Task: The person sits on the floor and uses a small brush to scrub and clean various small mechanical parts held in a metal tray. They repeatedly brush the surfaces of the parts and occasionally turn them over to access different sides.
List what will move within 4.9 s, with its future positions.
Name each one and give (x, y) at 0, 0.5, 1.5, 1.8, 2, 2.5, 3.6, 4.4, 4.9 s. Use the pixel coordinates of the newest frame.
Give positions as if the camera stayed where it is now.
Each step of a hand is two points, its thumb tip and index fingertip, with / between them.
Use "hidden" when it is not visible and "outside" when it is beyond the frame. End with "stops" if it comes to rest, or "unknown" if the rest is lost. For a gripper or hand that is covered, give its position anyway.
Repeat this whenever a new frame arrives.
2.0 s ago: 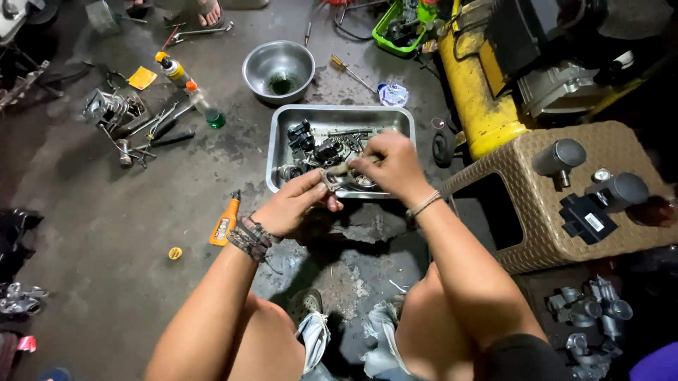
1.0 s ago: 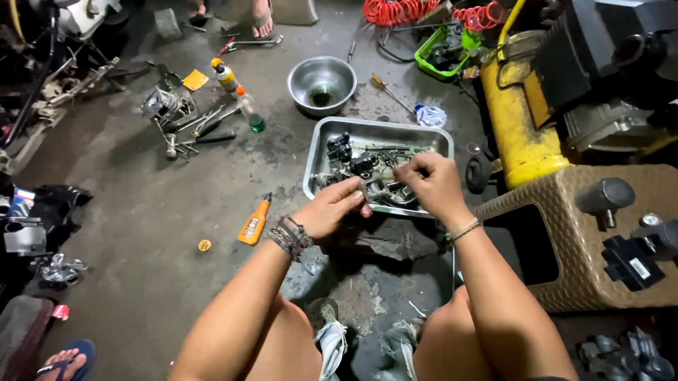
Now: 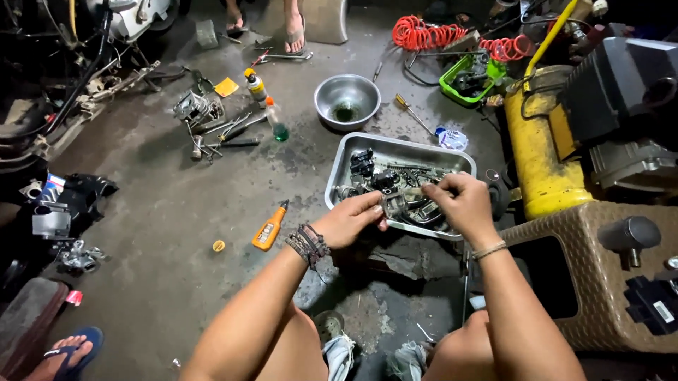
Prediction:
small wooden-handled brush: (421, 193) (413, 196) (421, 191) (417, 193) (416, 195) (404, 201) (400, 200) (412, 193) (400, 200)
right hand: (426, 188)/(437, 198) (416, 192)/(424, 201) (428, 187)/(439, 196) (421, 190)/(431, 199) (419, 187)/(423, 198) (409, 197)/(416, 204) (405, 195)/(413, 202) (416, 191)/(422, 200) (405, 196)/(413, 207)

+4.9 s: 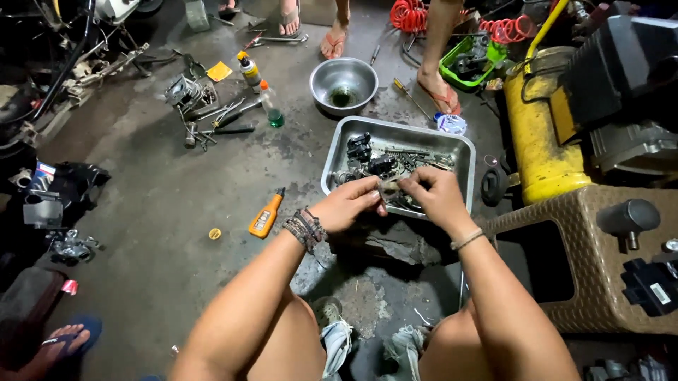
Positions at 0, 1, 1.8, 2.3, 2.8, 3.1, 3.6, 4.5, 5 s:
small wooden-handled brush: (397, 184) (416, 172) (413, 176) (411, 173) (381, 180) (343, 193) (339, 194) (406, 174) (452, 163)
small square metal carburetor cover: (385, 189) (380, 184) (381, 186) (373, 186) (332, 197) (299, 208) (298, 211) (391, 186) (438, 175)
left hand: (379, 194)/(387, 204) (370, 191)/(379, 201) (372, 191)/(377, 203) (364, 190)/(365, 202) (324, 202)/(333, 211) (288, 209)/(296, 220) (288, 214)/(292, 225) (390, 199)/(399, 190) (435, 174)/(435, 185)
right hand: (402, 181)/(410, 192) (422, 170)/(434, 182) (418, 174)/(430, 182) (414, 170)/(422, 185) (385, 176)/(397, 183) (344, 188)/(360, 194) (340, 190)/(356, 195) (408, 169)/(414, 182) (457, 156)/(457, 175)

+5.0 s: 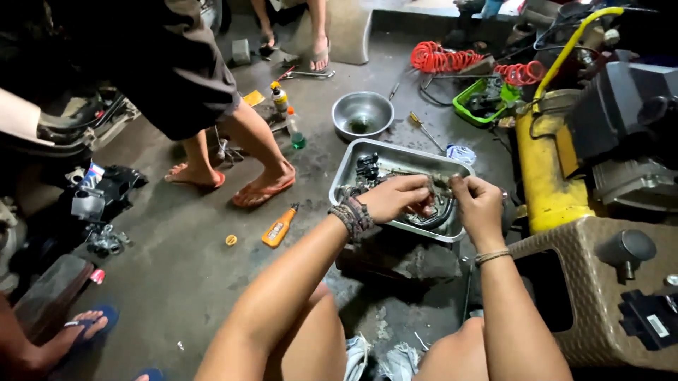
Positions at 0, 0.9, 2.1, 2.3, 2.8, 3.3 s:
small wooden-handled brush: (450, 183) (418, 195) (420, 193) (442, 192) (442, 193) (430, 198)
small square metal carburetor cover: (434, 192) (403, 198) (409, 198) (416, 198) (419, 203) (417, 203)
left hand: (432, 190)/(431, 201) (402, 203)/(403, 212) (403, 204)/(416, 205) (406, 204)/(412, 211) (410, 208)/(422, 209) (414, 207)/(419, 217)
right hand: (455, 177)/(455, 196) (420, 192)/(424, 205) (425, 192)/(429, 204) (449, 189)/(457, 202) (444, 191)/(450, 200) (433, 194)/(442, 209)

